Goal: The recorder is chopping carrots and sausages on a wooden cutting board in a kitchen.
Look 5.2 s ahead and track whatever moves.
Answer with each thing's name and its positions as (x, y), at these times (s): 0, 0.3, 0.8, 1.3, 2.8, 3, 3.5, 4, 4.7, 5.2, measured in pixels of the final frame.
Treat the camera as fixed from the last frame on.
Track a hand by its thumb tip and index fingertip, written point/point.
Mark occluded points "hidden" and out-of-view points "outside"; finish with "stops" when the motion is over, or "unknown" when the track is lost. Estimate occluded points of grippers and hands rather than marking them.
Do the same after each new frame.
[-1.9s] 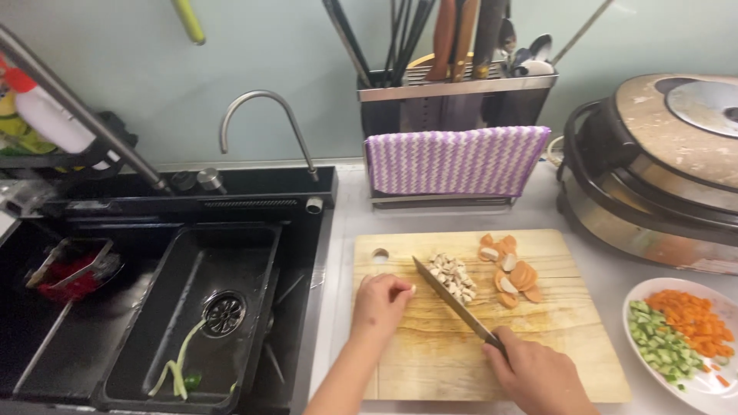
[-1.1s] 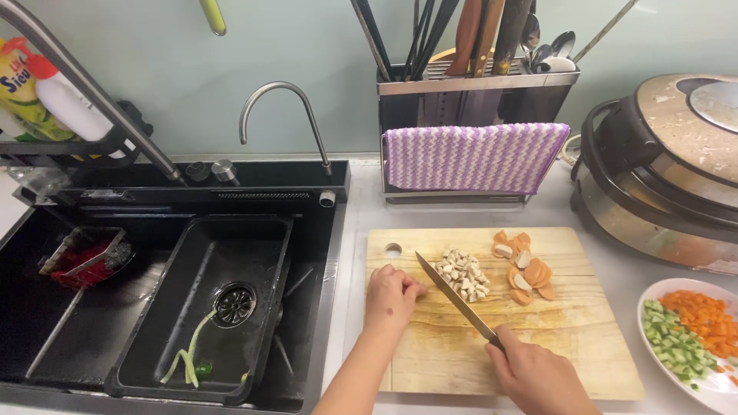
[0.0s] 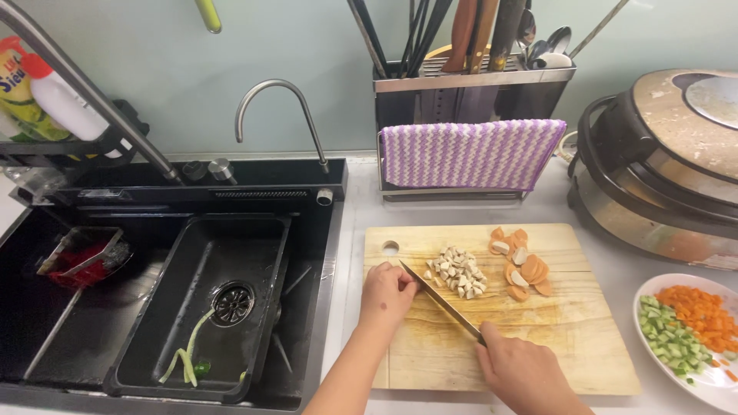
kitchen knife with dark wooden handle: (464, 323) (488, 321) (529, 328) (525, 329) (477, 322) (466, 323) (486, 317) (505, 325) (480, 326) (477, 322)
pale sausage chunk: (415, 286) (429, 277) hidden hidden hidden hidden hidden hidden hidden hidden
pale sausage chunk: (519, 279) (519, 279) (519, 279) (519, 281) (421, 286) (418, 287) (422, 283) hidden hidden hidden
pale sausage chunk: (499, 247) (499, 247) (499, 247) (499, 247) (499, 247) (499, 247) (499, 247) (499, 247) (401, 251) (425, 281)
left hand: (414, 285)/(409, 288) (426, 279)/(424, 282) (478, 277)/(465, 270) (516, 284)/(510, 278) (418, 285)/(411, 288) (416, 286)/(410, 288) (420, 283)/(415, 283) (486, 244)/(492, 236) (411, 249)/(410, 245) (425, 282)/(422, 282)
right hand: (480, 347)/(491, 337) (505, 351)/(515, 348) (553, 359)/(557, 331) (548, 358)/(549, 332) (495, 350)/(508, 347) (483, 351)/(493, 341) (503, 348)/(514, 345) (520, 352)/(528, 340) (495, 356)/(505, 346) (494, 348)/(506, 340)

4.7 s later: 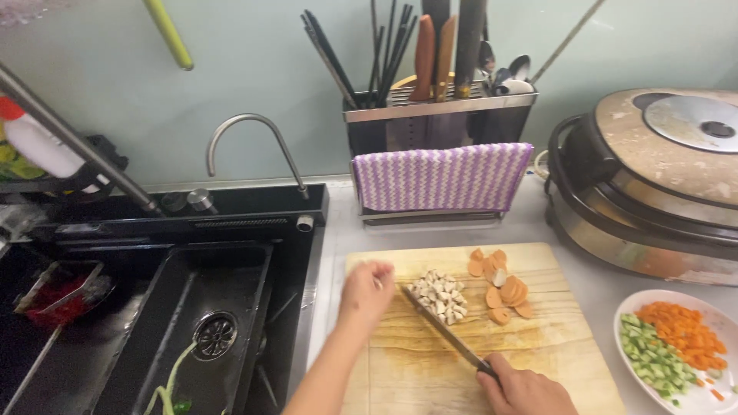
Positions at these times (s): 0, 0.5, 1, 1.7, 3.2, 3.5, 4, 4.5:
kitchen knife with dark wooden handle: (465, 350) (462, 346) (469, 346) (456, 348) (500, 347) (507, 354) (500, 342) (460, 342)
pale sausage chunk: (382, 277) (407, 307) (405, 307) (403, 307) hidden hidden hidden hidden
left hand: (391, 275)/(391, 271) (406, 307)/(404, 308) (401, 307)/(398, 304) (402, 307)/(396, 309) (443, 295)/(434, 285) (438, 288)/(433, 285) (425, 308)/(416, 311) (397, 312)/(391, 312)
right hand: (481, 381)/(491, 370) (479, 373)/(491, 364) (488, 376)/(503, 369) (472, 375)/(487, 373) (522, 381)/(527, 354) (533, 388)/(538, 364) (520, 375)/(528, 364) (481, 373)/(491, 370)

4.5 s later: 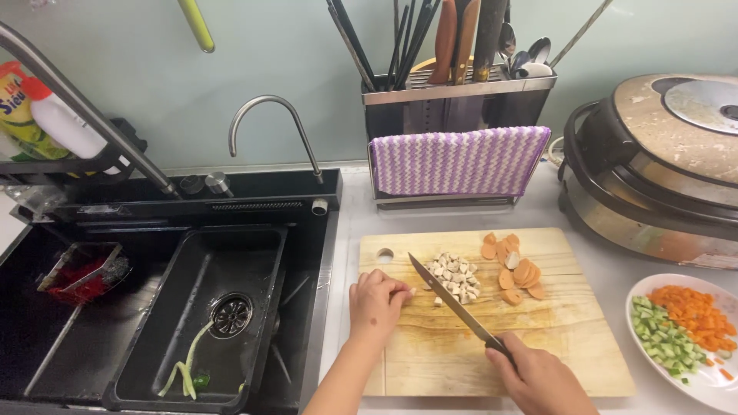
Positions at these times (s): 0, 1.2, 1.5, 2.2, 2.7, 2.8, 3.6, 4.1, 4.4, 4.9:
kitchen knife with dark wooden handle: (473, 324) (504, 333) (498, 337) (480, 325) (462, 329) (459, 329) (459, 327) (468, 329) (471, 332) (463, 328)
pale sausage chunk: (512, 259) (512, 259) (484, 266) (419, 282) (416, 294) stops
left hand: (411, 293)/(406, 294) (451, 255)/(447, 251) (510, 261)/(521, 244) (417, 286)/(415, 278) (417, 294)/(411, 295) (418, 294)/(408, 297) (419, 294)/(410, 302) (410, 294)/(408, 295) (418, 295)/(410, 299) (419, 299)/(413, 302)
right hand: (494, 354)/(503, 352) (521, 358)/(537, 358) (519, 365)/(533, 359) (497, 353)/(511, 353) (476, 355)/(492, 353) (474, 353)/(492, 356) (473, 353)/(491, 353) (485, 356)/(500, 354) (486, 359)/(503, 360) (477, 356)/(495, 358)

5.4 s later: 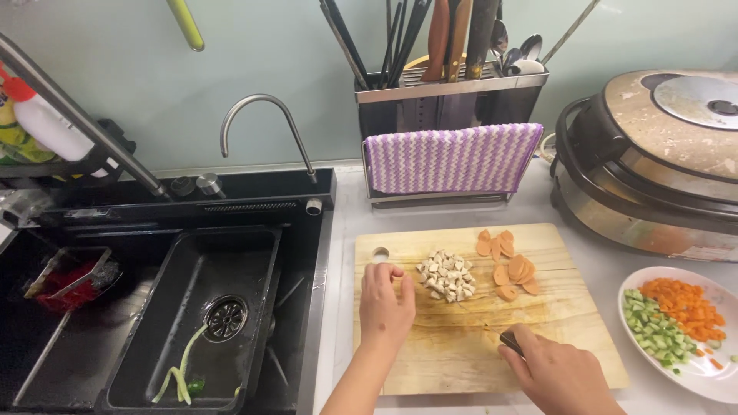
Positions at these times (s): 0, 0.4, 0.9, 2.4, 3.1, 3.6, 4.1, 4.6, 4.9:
kitchen knife with dark wooden handle: (496, 333) (514, 324) (542, 294) stops
pile of diced pale sausage: (446, 276) (446, 276) (462, 277) (716, 343) outside (717, 367) stops
left hand: (410, 280)/(403, 279) (444, 282)/(420, 271) (489, 309)/(457, 240) (681, 307)/(681, 293) (735, 330)/(726, 299) (594, 259)/(606, 251) (476, 329)/(462, 267) (456, 311)/(453, 276) (486, 295)/(477, 271)
right hand: (504, 352)/(520, 345) (535, 350)/(544, 328) (558, 323)/(574, 307) outside outside (729, 275)/(718, 271) (475, 322)/(474, 285) (463, 323)/(449, 299) (493, 303)/(489, 293)

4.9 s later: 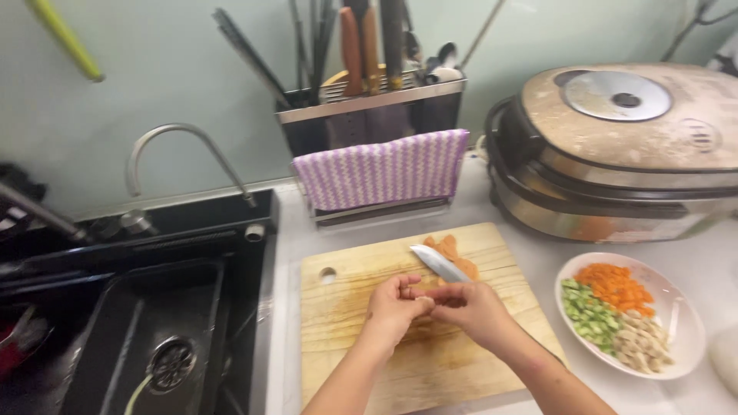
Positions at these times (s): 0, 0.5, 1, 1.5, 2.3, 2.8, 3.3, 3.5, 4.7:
kitchen knife with dark wooden handle: (452, 273) (452, 273) (452, 273) (452, 273) (452, 273) (483, 303) (481, 297) (481, 289) (438, 330)
orange sausage slices: (434, 283) (434, 283) (434, 283) (434, 283) (434, 283) (434, 283) (435, 281) (432, 277) (391, 295)
left hand: (429, 302)/(420, 278) (638, 322)/(642, 305) (425, 297)/(433, 282) (386, 329)/(389, 290) (554, 313)/(558, 286) (430, 280)/(424, 276) (437, 282)/(431, 273) (433, 284)/(425, 276) (392, 295)/(383, 302)
right hand: (434, 311)/(431, 300) (641, 324)/(633, 310) (514, 320)/(504, 303) (411, 336)/(396, 327) (603, 310)/(592, 295) (496, 348)/(499, 302) (487, 317)/(496, 314) (490, 315)/(493, 320) (460, 353)/(470, 348)

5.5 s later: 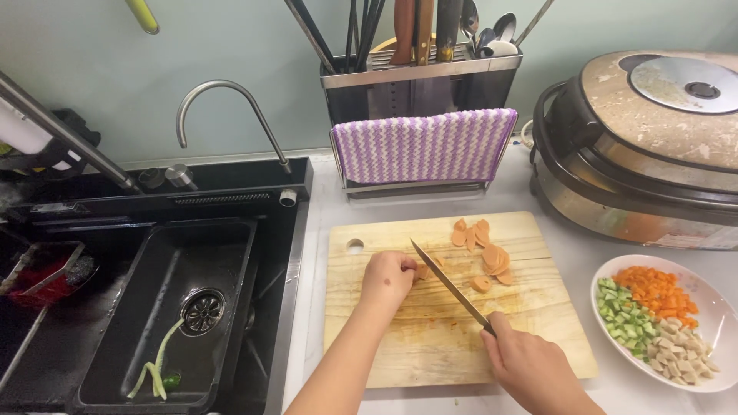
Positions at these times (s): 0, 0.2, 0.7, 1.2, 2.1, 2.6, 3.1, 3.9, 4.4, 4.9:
kitchen knife with dark wooden handle: (473, 311) (468, 312) (471, 314) (472, 316) (482, 315) (482, 320) (470, 309) (464, 312) (449, 319) (459, 315)
orange sausage slices: (481, 284) (481, 284) (481, 284) (481, 284) (481, 284) (444, 282) (409, 281) stops
orange sausage slices: (423, 270) (425, 272) (428, 275) (423, 273) (424, 251) (431, 264) stops
left hand: (411, 269)/(415, 266) (418, 272)/(415, 273) (420, 275)/(411, 284) (419, 277)/(414, 282) (428, 261)/(421, 254) (480, 279)/(477, 277) (409, 284)/(407, 279) stops
right hand: (486, 337)/(497, 329) (481, 339)/(494, 335) (487, 341)/(498, 338) (487, 344)/(498, 340) (496, 342)/(507, 339) (495, 344)/(507, 341) (487, 337)/(500, 334) (480, 340)/(490, 335) (463, 346)/(479, 344) (478, 341)/(493, 339)

